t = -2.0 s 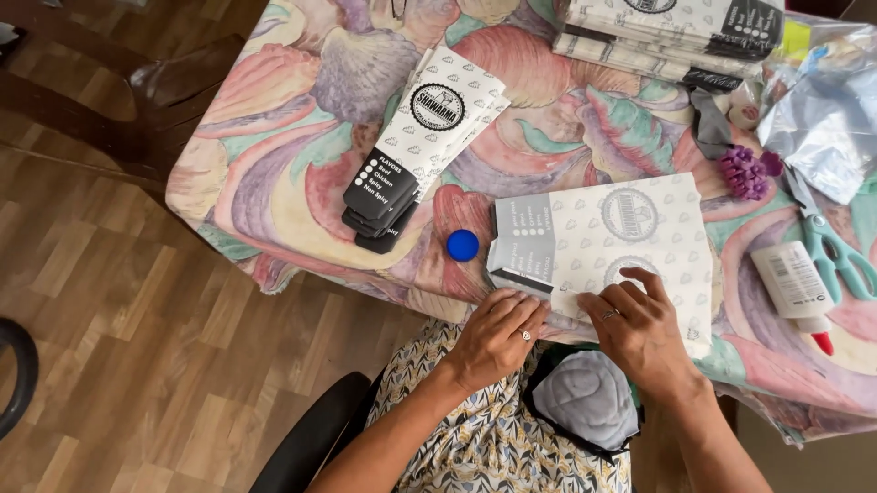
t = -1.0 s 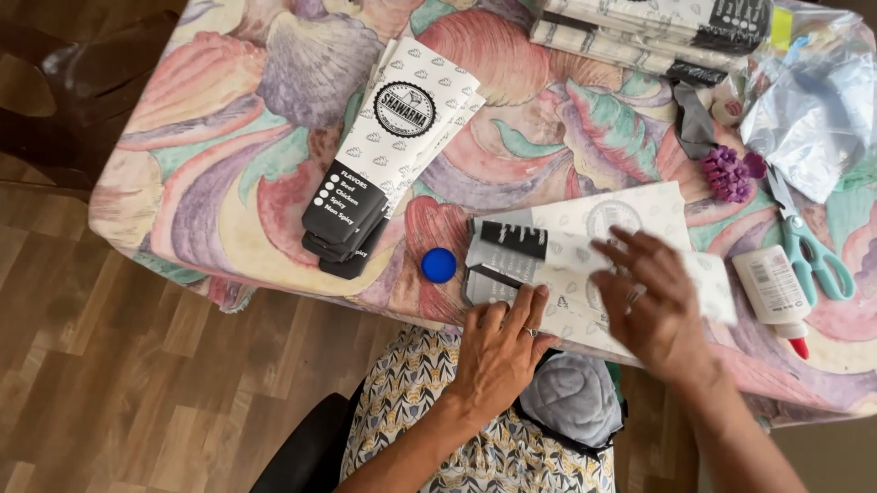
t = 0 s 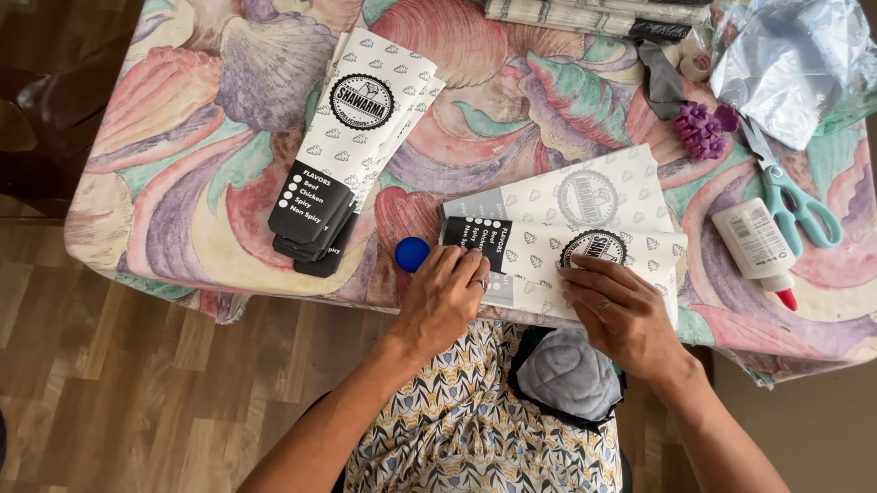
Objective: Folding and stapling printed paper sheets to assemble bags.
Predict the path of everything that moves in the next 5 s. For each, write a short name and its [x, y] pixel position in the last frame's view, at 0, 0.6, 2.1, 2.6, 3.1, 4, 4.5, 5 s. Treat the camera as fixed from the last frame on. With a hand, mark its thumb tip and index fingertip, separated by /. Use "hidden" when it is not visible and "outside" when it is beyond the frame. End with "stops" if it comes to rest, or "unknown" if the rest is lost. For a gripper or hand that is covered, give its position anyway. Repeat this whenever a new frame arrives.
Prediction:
blue bottle cap: [411, 253] [411, 253] [411, 253] [411, 253] [409, 255] [597, 223] hidden hidden
left hand: [485, 272]/[480, 271] [472, 279]/[475, 271] [497, 286]/[494, 291] [517, 314]/[546, 273] [492, 260]/[482, 212] [493, 320]/[550, 279] [506, 326]/[548, 289] [497, 320]/[549, 284]
right hand: [565, 290]/[560, 290] [636, 322]/[629, 306] [641, 322]/[637, 302] [671, 331]/[627, 304] [403, 270]/[384, 276] [582, 249]/[570, 229] [440, 243]/[429, 227] [561, 247]/[551, 233]

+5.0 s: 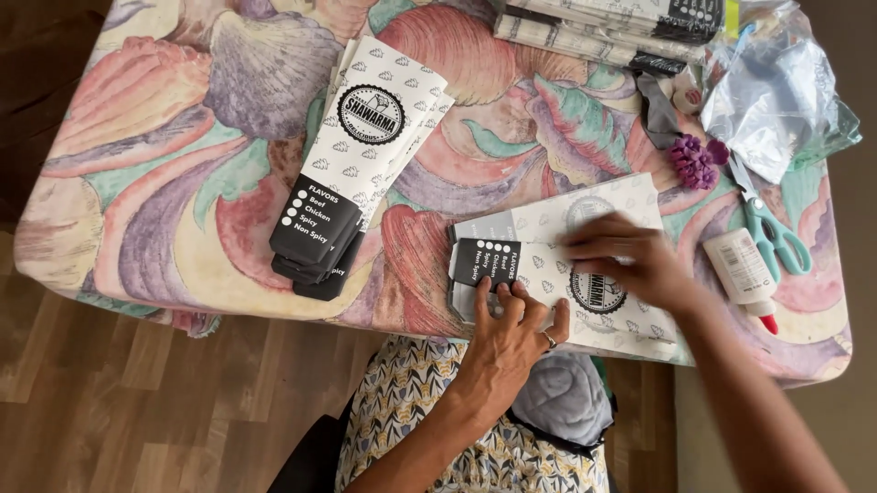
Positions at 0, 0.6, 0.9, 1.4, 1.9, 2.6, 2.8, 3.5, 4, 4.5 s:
blue bottle cap: hidden hidden hidden hidden [678, 267] [700, 299] [701, 296] [706, 296] [710, 295] [714, 290]
printed shawarma wrapper sheets: [570, 292] [574, 290] [569, 290] [579, 286] [576, 294] [572, 298] [574, 310] [368, 175] [372, 168] [367, 145]
left hand: [505, 338]/[563, 304] [530, 326]/[563, 304] [529, 327]/[561, 306] [523, 343]/[532, 337] [513, 332]/[568, 306] [535, 302]/[557, 300] [530, 315]/[563, 312] [390, 220]/[340, 185] [378, 228]/[341, 148] [359, 227]/[345, 172]
right hand: [578, 269]/[567, 254] [633, 264]/[629, 249] [629, 329]/[624, 311] [459, 274]/[449, 253] [676, 278]/[674, 258] [689, 303]/[700, 290] [688, 298]/[698, 286] [695, 298]/[702, 282] [695, 300]/[712, 279] [700, 298]/[710, 280]

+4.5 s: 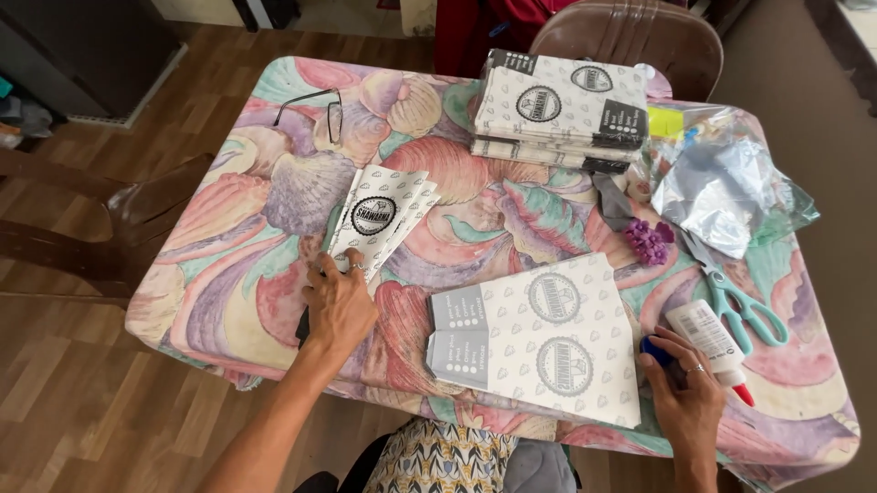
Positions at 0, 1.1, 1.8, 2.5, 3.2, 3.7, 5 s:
printed shawarma wrapper sheets: [364, 236] [539, 321] [527, 310] [528, 305] [521, 314] [516, 304] [436, 244]
stack of folded shawarma wrappers: [360, 245] [526, 318] [518, 310] [518, 307] [512, 315] [507, 307] [431, 248]
left hand: [356, 296]/[348, 255] [498, 333]/[494, 319] [494, 354]/[484, 277] [492, 346]/[486, 261] [488, 355]/[491, 297] [497, 363]/[485, 279] [418, 283]/[410, 232]
right hand: [643, 358]/[652, 341] [660, 355]/[666, 346] [653, 352]/[658, 341] [568, 369]/[573, 353] [519, 367]/[524, 350] [524, 377]/[529, 344] [526, 382]/[530, 338]

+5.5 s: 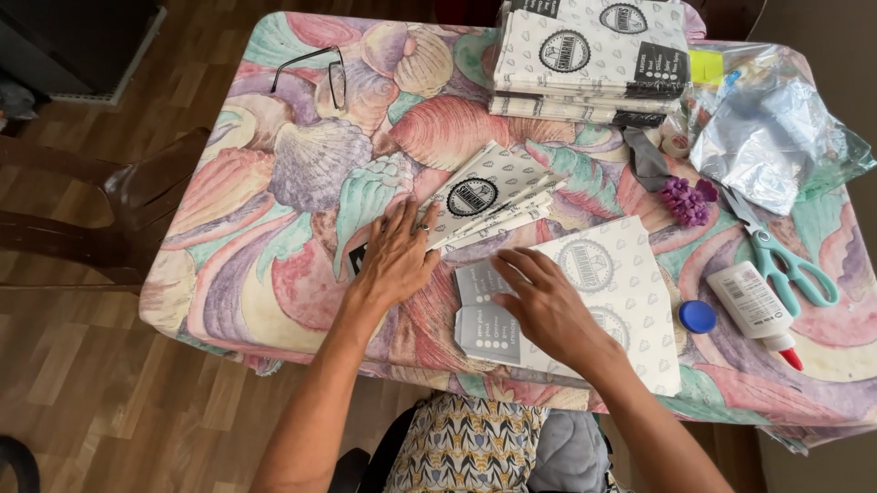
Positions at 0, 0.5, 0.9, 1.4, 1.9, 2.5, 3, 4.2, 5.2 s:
printed shawarma wrapper sheets: [455, 208] [452, 215] [453, 218] [449, 215] [449, 215] [486, 199] [504, 205] [560, 301] [755, 285]
stack of folded shawarma wrappers: [449, 212] [446, 219] [447, 221] [443, 220] [443, 220] [463, 201] [458, 189] [457, 214] [457, 214]
left hand: [435, 255]/[434, 205] [436, 259]/[433, 203] [445, 245]/[442, 209] [443, 248]/[442, 208] [416, 265]/[387, 217] [440, 251]/[415, 202] [474, 261]/[457, 177] [493, 334]/[496, 328] [526, 255]/[513, 274]
right hand: [489, 297]/[491, 264] [493, 260]/[498, 236] [541, 220]/[563, 215] [460, 198]/[454, 165] [479, 192]/[495, 132] [542, 171]/[561, 154] [573, 162]/[579, 154] [648, 311]/[651, 293] outside

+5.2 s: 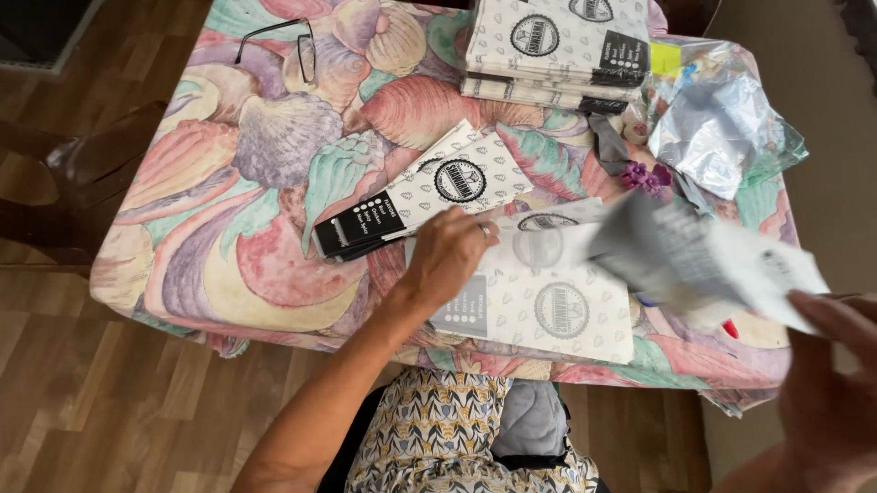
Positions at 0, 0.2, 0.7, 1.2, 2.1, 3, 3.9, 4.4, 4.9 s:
printed shawarma wrapper sheets: [699, 260] [682, 267] [546, 294] [526, 307] [617, 342] [524, 305] [579, 400] [549, 309] [542, 294]
left hand: [495, 233]/[482, 252] [514, 303]/[506, 287] [523, 301]/[503, 291] [511, 297]/[503, 289] [509, 270]/[485, 260] [511, 286]/[503, 286] [486, 249]/[496, 241] [521, 309]/[514, 306] [520, 270]/[514, 268]
right hand: [802, 296]/[801, 302] [752, 269]/[767, 274] [560, 270]/[547, 278] [539, 290]/[539, 268] [697, 349]/[702, 343] [540, 289]/[539, 272] [625, 388]/[620, 378] [559, 292]/[562, 301] [559, 316]/[568, 315]

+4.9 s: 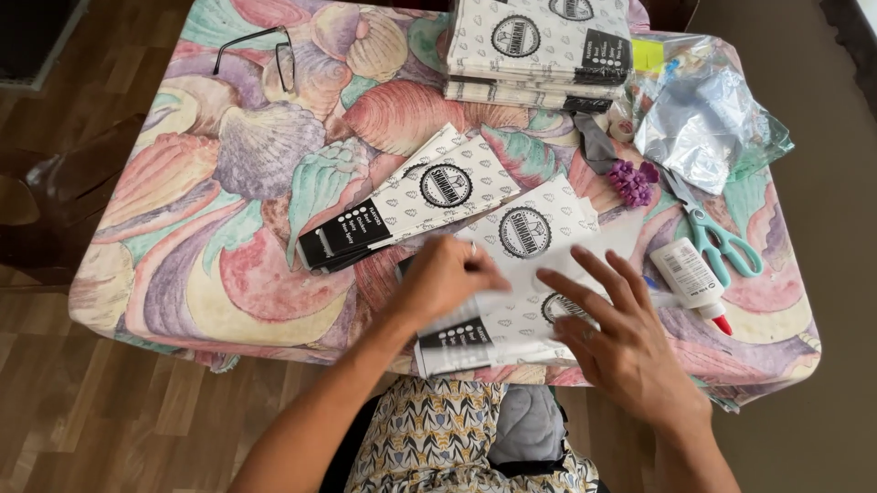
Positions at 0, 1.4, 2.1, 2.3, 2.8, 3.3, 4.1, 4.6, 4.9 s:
printed shawarma wrapper sheets: [528, 312] [506, 264] [492, 288] [491, 281] [523, 299] [523, 299] [523, 299] [523, 299] hidden
printed shawarma wrapper sheets: hidden [412, 200] [412, 200] [414, 197] [431, 204] [519, 232] [642, 477] [546, 361] [545, 344]
single folded shawarma wrapper: hidden hidden hidden hidden hidden hidden [516, 238] [522, 268] [521, 268]
left hand: [507, 284]/[501, 282] [468, 316]/[489, 245] [468, 320]/[479, 260] [432, 243]/[424, 210] [393, 192]/[384, 211] [497, 248]/[487, 248] [478, 239]/[472, 236] [493, 286]/[493, 275] [511, 324]/[500, 325]
right hand: [546, 333]/[556, 331] [536, 309]/[512, 222] [512, 315]/[502, 243] [502, 315]/[493, 253] [513, 307]/[510, 233] [530, 252]/[535, 239] [665, 486]/[651, 453] [580, 349]/[579, 338] [546, 323]/[548, 321]

